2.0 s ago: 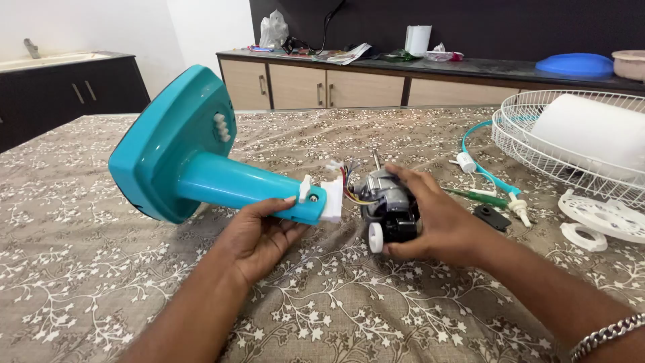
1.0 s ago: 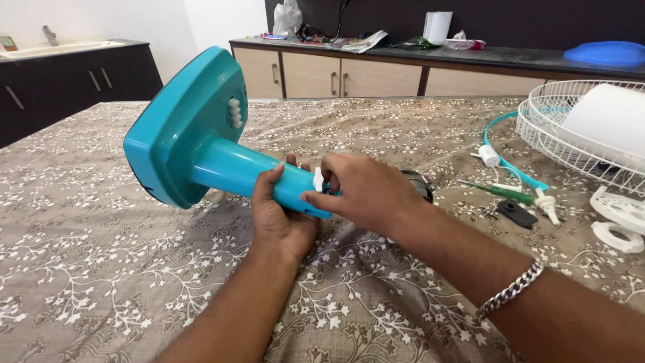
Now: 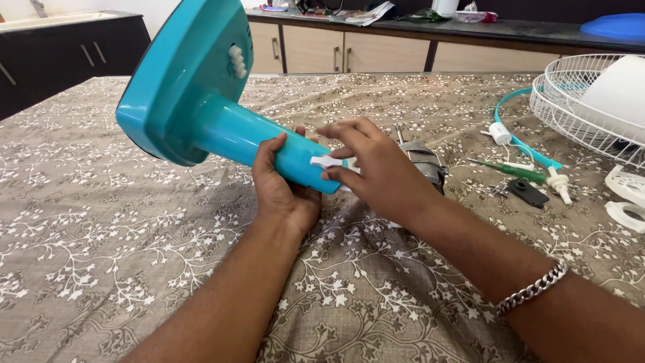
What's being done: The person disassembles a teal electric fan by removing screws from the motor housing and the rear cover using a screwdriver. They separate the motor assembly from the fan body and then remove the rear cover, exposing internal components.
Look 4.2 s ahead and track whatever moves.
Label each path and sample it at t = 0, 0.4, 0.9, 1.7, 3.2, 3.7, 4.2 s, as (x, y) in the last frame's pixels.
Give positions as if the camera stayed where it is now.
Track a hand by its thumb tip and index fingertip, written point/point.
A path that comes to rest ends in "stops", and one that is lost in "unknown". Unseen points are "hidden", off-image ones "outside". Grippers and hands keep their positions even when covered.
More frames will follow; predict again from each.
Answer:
left hand: (280, 135)/(299, 129) (279, 140)/(296, 128) (291, 139)/(297, 130) (294, 148)/(297, 127) stops
right hand: (325, 177)/(318, 136) (324, 174)/(308, 149) (339, 155)/(317, 135) (332, 171)/(357, 154) (324, 180)/(344, 159) (318, 168)/(343, 155) (323, 178)/(341, 159)

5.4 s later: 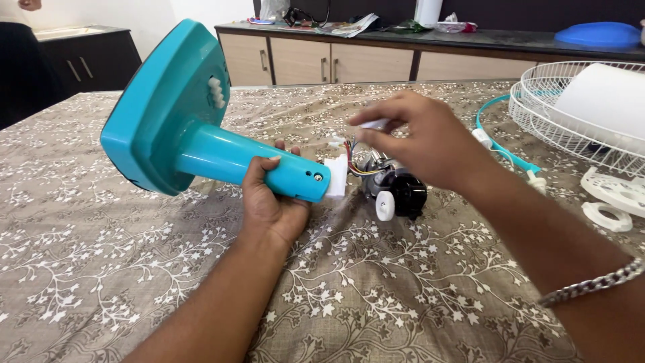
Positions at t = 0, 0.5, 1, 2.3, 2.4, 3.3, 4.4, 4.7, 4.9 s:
teal fan base with stand: (192, 142) (190, 140) (190, 140) (185, 50) (178, 51) (179, 141) (188, 146) (186, 144) (179, 140)
fan motor: (393, 185) (393, 185) (393, 185) (445, 113) (449, 115) (405, 172) (400, 177) stops
white wing knob: (373, 125) (535, 161) hidden hidden hidden hidden hidden hidden hidden
green screwdriver: (495, 172) (495, 172) (495, 172) hidden hidden hidden hidden (420, 99) (366, 105)
left hand: (277, 161)/(277, 144) (275, 159)/(275, 141) (269, 149)/(271, 143) (288, 67)/(295, 65) (298, 65)/(286, 68) (286, 112)/(276, 133) (271, 132)/(288, 138) (275, 134)/(293, 138) (273, 132)/(302, 133)
right hand: (358, 137)/(353, 125) (517, 176)/(516, 168) (502, 159)/(494, 144) (480, 63)/(489, 23) (485, 65)/(473, 44) (408, 128)/(394, 148) (464, 157)/(468, 162) (429, 102)/(428, 105) (374, 118)/(364, 103)

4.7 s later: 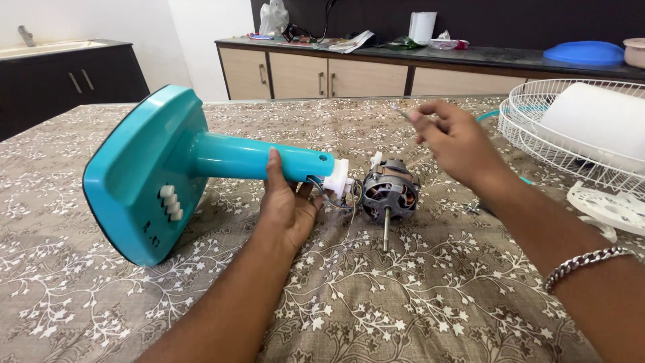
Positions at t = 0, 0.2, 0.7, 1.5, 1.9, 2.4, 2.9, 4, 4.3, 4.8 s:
green screwdriver: (411, 118) (359, 125) (372, 121) (356, 135) (363, 133) (363, 131) (360, 134) (350, 141) (339, 153) (348, 131)
left hand: (271, 153)/(288, 155) (269, 151)/(297, 151) (281, 150)/(310, 151) (274, 152)/(302, 155) stops
right hand: (419, 122)/(419, 124) (367, 138)/(357, 122) (384, 108)/(375, 113) (343, 141)/(351, 131) (347, 138)/(365, 116) (349, 134)/(362, 111) (344, 138)/(357, 118) (395, 91)/(373, 116) (379, 89)/(375, 139) (360, 104)/(343, 91)

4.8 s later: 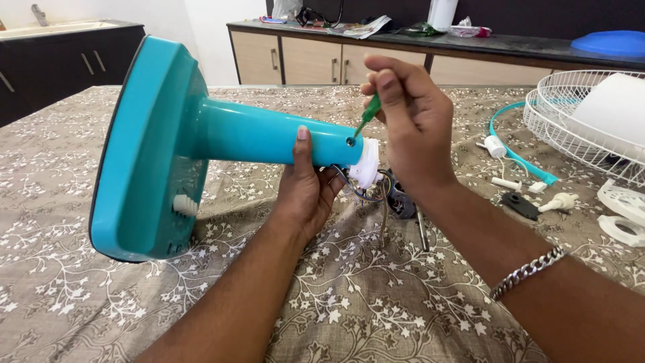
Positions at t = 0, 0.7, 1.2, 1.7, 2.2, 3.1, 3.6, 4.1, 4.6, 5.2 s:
teal fan base with stand: (192, 136) (193, 136) (193, 135) (196, 136) (195, 134) (192, 127) (201, 124) stops
green screwdriver: (371, 109) (357, 127) (371, 113) (356, 137) (364, 114) (362, 114) (353, 130) (364, 128) (366, 122) (361, 129)
metal bolt: (351, 141) (348, 141) (348, 140) (348, 141) (348, 144) (344, 156) (341, 157) stops
left hand: (300, 130)/(322, 137) (300, 132)/(320, 135) (302, 129)/(320, 134) (302, 131)/(320, 136) (302, 132)/(321, 136) (317, 136)/(321, 137) (323, 139)/(323, 143) (326, 145)/(328, 154) stops
right hand: (386, 79)/(368, 65) (396, 46)/(393, 99) (386, 70)/(373, 45) (396, 105)/(384, 118) (363, 103)/(350, 94) (355, 122)/(361, 81) (351, 143)/(349, 112) (353, 135)/(355, 105) (360, 119)/(366, 87) (351, 139)/(357, 109)

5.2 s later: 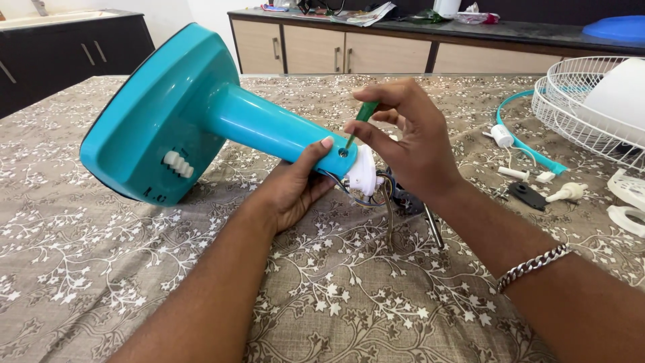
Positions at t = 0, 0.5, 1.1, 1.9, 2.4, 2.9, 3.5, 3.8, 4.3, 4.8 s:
right hand: (352, 128)/(358, 96) (368, 122)/(367, 90) (356, 128)/(361, 88) (370, 121)/(367, 88) (359, 129)/(357, 98) (365, 118)/(362, 85) (359, 127)/(356, 93) (359, 134)/(361, 100) (354, 125)/(354, 86) (365, 120)/(362, 84)

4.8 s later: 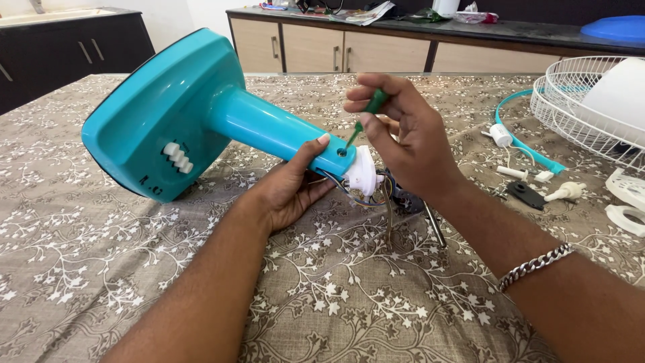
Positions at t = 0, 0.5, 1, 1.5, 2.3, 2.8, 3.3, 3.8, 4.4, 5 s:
teal fan base with stand: (206, 114) (207, 115) (221, 120) stops
green screwdriver: (367, 114) (366, 118) (377, 109) (403, 112) (376, 125) (360, 137) (376, 123) (384, 106) (382, 118) (373, 125)
metal bolt: (342, 152) (343, 153) (343, 151) (343, 151) (343, 151) (346, 136) (349, 120) (352, 103) (348, 121) (342, 127)
left hand: (324, 137)/(335, 151) (324, 136)/(337, 153) (323, 135)/(339, 159) (329, 134)/(316, 177) (326, 133)/(324, 170) (327, 133)/(320, 170) (305, 172)/(320, 187) (313, 121)/(302, 102) (345, 128)/(342, 115) (342, 134)/(336, 113)
right hand: (364, 119)/(361, 82) (355, 136)/(357, 101) (380, 102)/(384, 69) (402, 81)/(403, 66) (355, 143)/(359, 133) (339, 148)/(355, 143) (358, 131)/(363, 122) (366, 113)/(360, 104) (357, 128)/(356, 119) (354, 134)/(353, 130)

